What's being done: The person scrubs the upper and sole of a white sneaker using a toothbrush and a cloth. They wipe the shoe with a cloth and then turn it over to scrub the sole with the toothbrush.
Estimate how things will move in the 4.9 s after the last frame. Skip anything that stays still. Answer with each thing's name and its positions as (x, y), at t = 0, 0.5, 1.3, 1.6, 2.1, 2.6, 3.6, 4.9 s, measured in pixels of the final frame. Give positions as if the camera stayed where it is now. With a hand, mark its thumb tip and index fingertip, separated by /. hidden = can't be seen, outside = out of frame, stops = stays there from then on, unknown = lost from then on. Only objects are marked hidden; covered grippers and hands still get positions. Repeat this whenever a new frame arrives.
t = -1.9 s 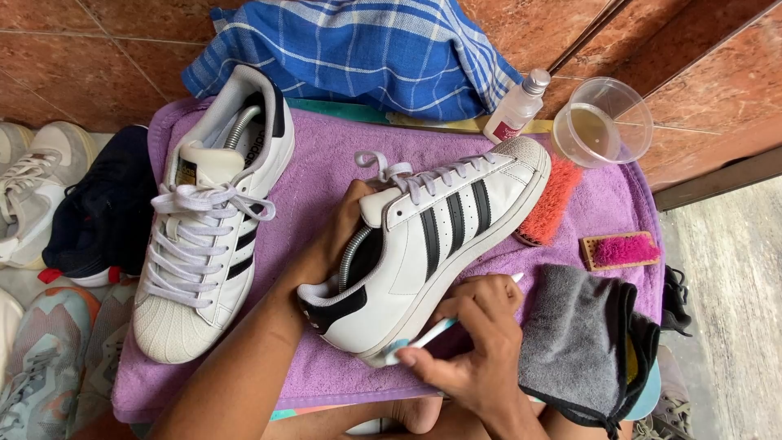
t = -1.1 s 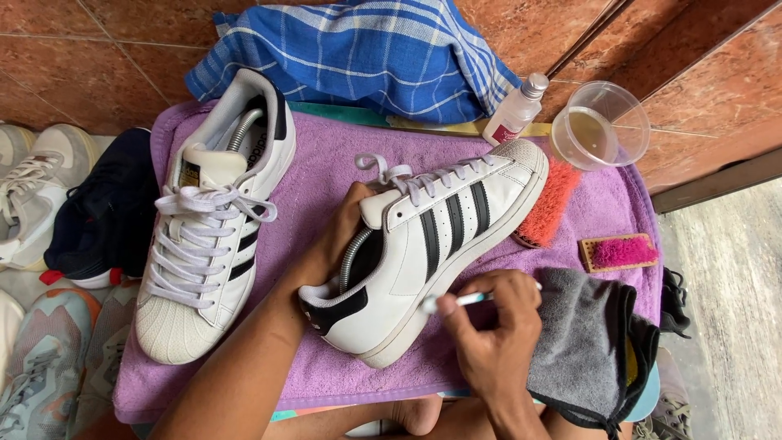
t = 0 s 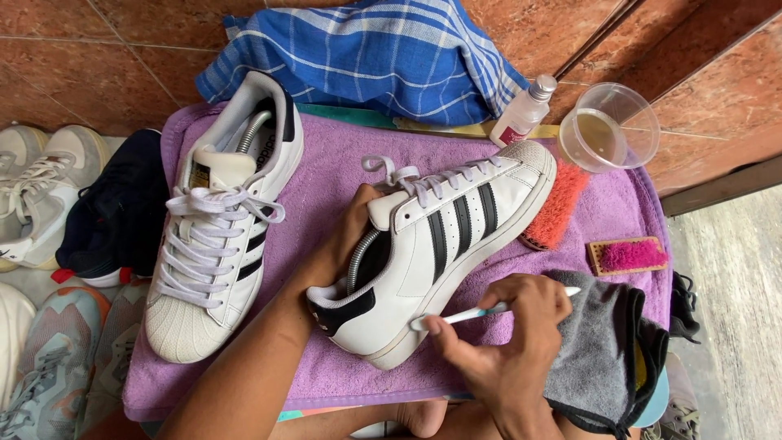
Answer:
white and teal toothbrush: (490, 309) (463, 346) (461, 327) (499, 308) (539, 271) (533, 273) (574, 266) (560, 264)
left hand: (357, 251)/(361, 236) (355, 257)/(357, 242) (358, 257)/(359, 244) (357, 251)/(358, 238) (361, 244)/(362, 232) (365, 243)/(364, 233) (364, 243)/(362, 235) (393, 226)/(388, 221)
right hand: (422, 330)/(474, 312) (397, 368)/(457, 349) (430, 335)/(471, 317) (445, 316)/(494, 306) (490, 271)/(537, 269) (489, 275)/(537, 268) (519, 257)/(576, 264) (505, 260)/(569, 267)

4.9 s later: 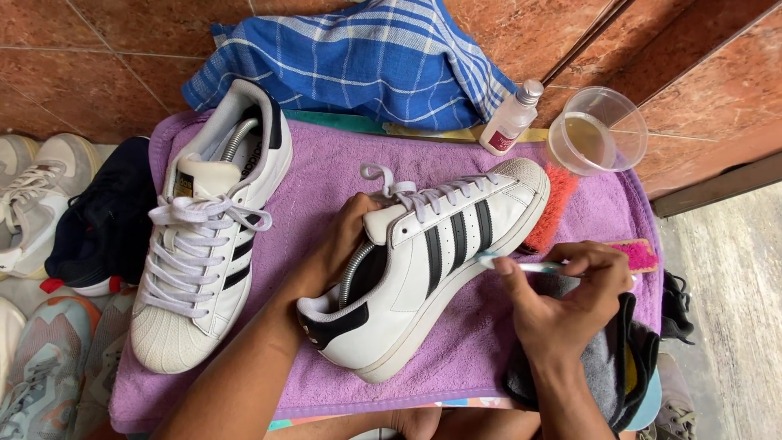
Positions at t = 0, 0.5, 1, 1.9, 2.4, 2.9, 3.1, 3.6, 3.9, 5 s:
white and teal toothbrush: (550, 268) (457, 329) (465, 322) (451, 341) (472, 319) (476, 303) (449, 321) (474, 304) (487, 293) (476, 308)
right hand: (495, 264)/(558, 270) (422, 342)/(484, 335) (420, 339)/(478, 340) (390, 371)/(460, 360) (401, 351)/(469, 343) (405, 349)/(476, 321) (383, 377)/(448, 340) (407, 348)/(478, 318) (414, 338)/(482, 310) (421, 347)/(484, 314)

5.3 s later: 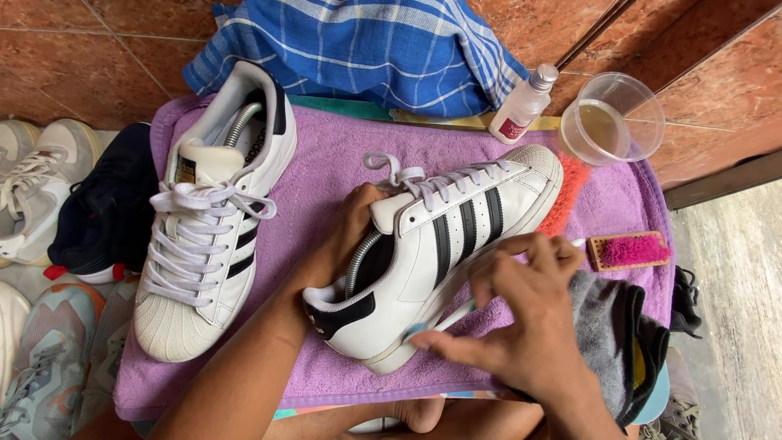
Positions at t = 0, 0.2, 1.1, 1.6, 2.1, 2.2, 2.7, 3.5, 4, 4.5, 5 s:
white sneaker with black stripes: (437, 249) (442, 248) (439, 246) (441, 243) (437, 245) (434, 244) (442, 243) (435, 254) (431, 260) (428, 256) (415, 267)
white and teal toothbrush: (485, 296) (499, 293) (470, 338) (490, 324) (483, 322) (462, 337) (491, 311) (468, 314) (514, 292) (580, 273) (556, 272)
left hand: (396, 223)/(391, 209) (391, 225)/(386, 212) (398, 221)/(392, 209) (399, 219)/(392, 204) (397, 219)/(387, 208) (398, 219)/(388, 208) (399, 219)/(391, 207) (392, 209)/(382, 212) (391, 216)/(378, 218) (382, 204)/(368, 215) (385, 173)/(436, 197)
right hand: (427, 337)/(493, 304) (424, 336)/(491, 308) (388, 363)/(470, 356) (423, 347)/(497, 343) (418, 342)/(490, 336) (403, 366)/(477, 349) (433, 341)/(496, 327) (431, 337)/(491, 317) (469, 300)/(537, 300) (525, 269)/(591, 276) (519, 272)/(567, 284)

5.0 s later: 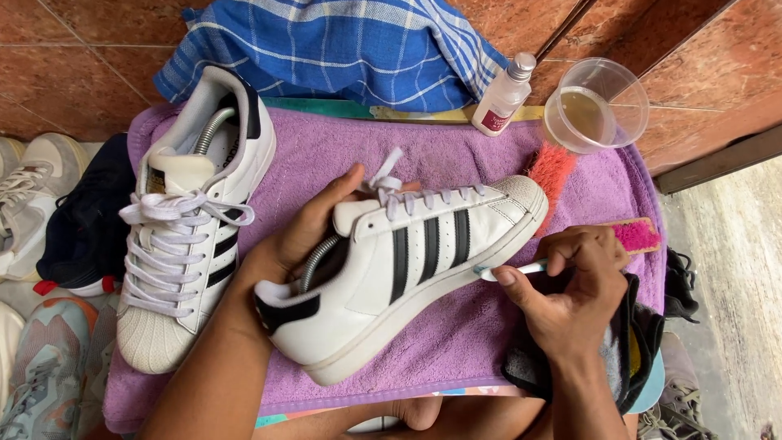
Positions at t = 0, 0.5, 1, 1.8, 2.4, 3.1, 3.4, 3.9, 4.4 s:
white and teal toothbrush: (541, 265) (541, 271) (545, 273) (574, 241) (574, 242) (555, 244) (549, 245) (587, 230) (567, 233)
left hand: (364, 172)/(420, 194) (367, 245)/(417, 193) (361, 231)/(408, 200) (351, 227)/(410, 189) (351, 226)/(409, 189) (350, 219)/(408, 185) (357, 219)/(405, 193) stops
right hand: (505, 267)/(554, 276) (504, 274)/(548, 277) (501, 275)/(554, 270) (501, 258)/(564, 244) (506, 256)/(568, 245) (515, 250)/(570, 244) (505, 257)/(568, 245) (539, 224)/(592, 232) (529, 224)/(581, 232)

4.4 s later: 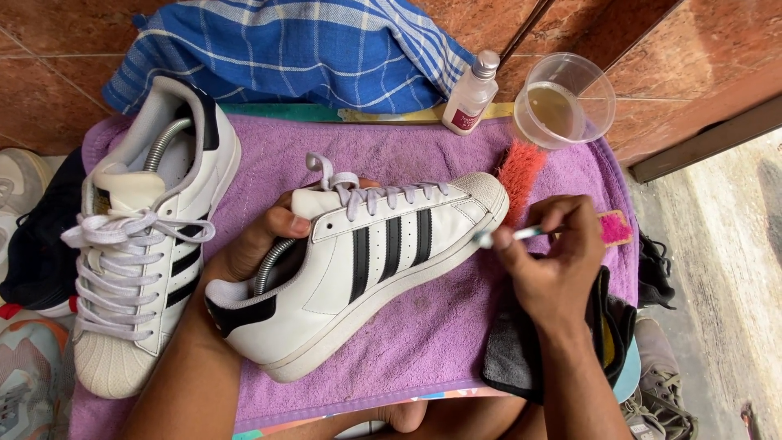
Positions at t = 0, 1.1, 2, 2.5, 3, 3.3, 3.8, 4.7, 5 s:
white and teal toothbrush: (536, 230) (546, 242) (526, 242) (531, 232) (506, 242) (505, 237) (543, 218) (550, 234) (540, 243)
left hand: (320, 230)/(373, 194) (313, 232)/(374, 189) (313, 230)/(376, 190) (315, 233)/(379, 189) (326, 263)/(357, 172) (347, 261)/(382, 204) (398, 265)/(440, 214) (393, 256)/(434, 212) (392, 255)/(435, 212)
right hand: (499, 223)/(550, 228) (483, 248)/(543, 249) (445, 263)/(506, 249) (447, 262)/(507, 245) (428, 267)/(484, 253) (426, 268)/(483, 251) (469, 241)/(524, 233) (468, 261)/(524, 245) (458, 263)/(516, 250)

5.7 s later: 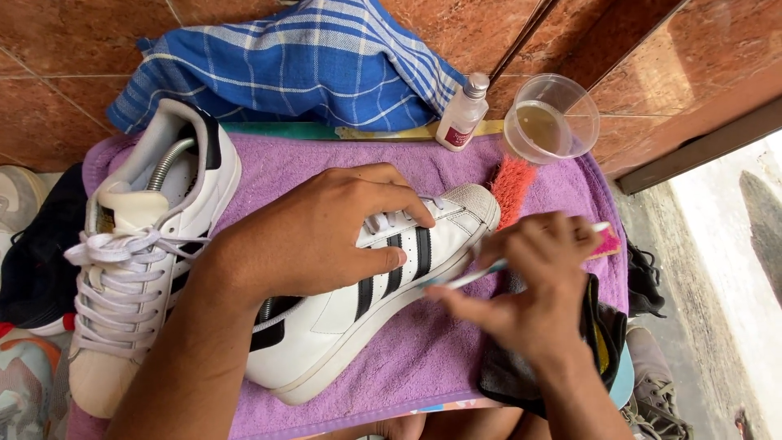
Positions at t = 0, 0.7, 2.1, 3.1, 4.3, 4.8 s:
white and teal toothbrush: (507, 262) (521, 239) (528, 252) (532, 272) (533, 245) (550, 220)
left hand: (401, 258)/(432, 224) (402, 261)/(435, 228) (406, 228)/(427, 217) (408, 249)/(427, 214) (405, 259)/(423, 214) (404, 261)/(423, 217)
right hand: (434, 290)/(486, 267) (478, 255)/(509, 241) (456, 277)/(503, 263) (447, 276)/(509, 278) (482, 251)/(549, 232) (506, 211)/(560, 210)

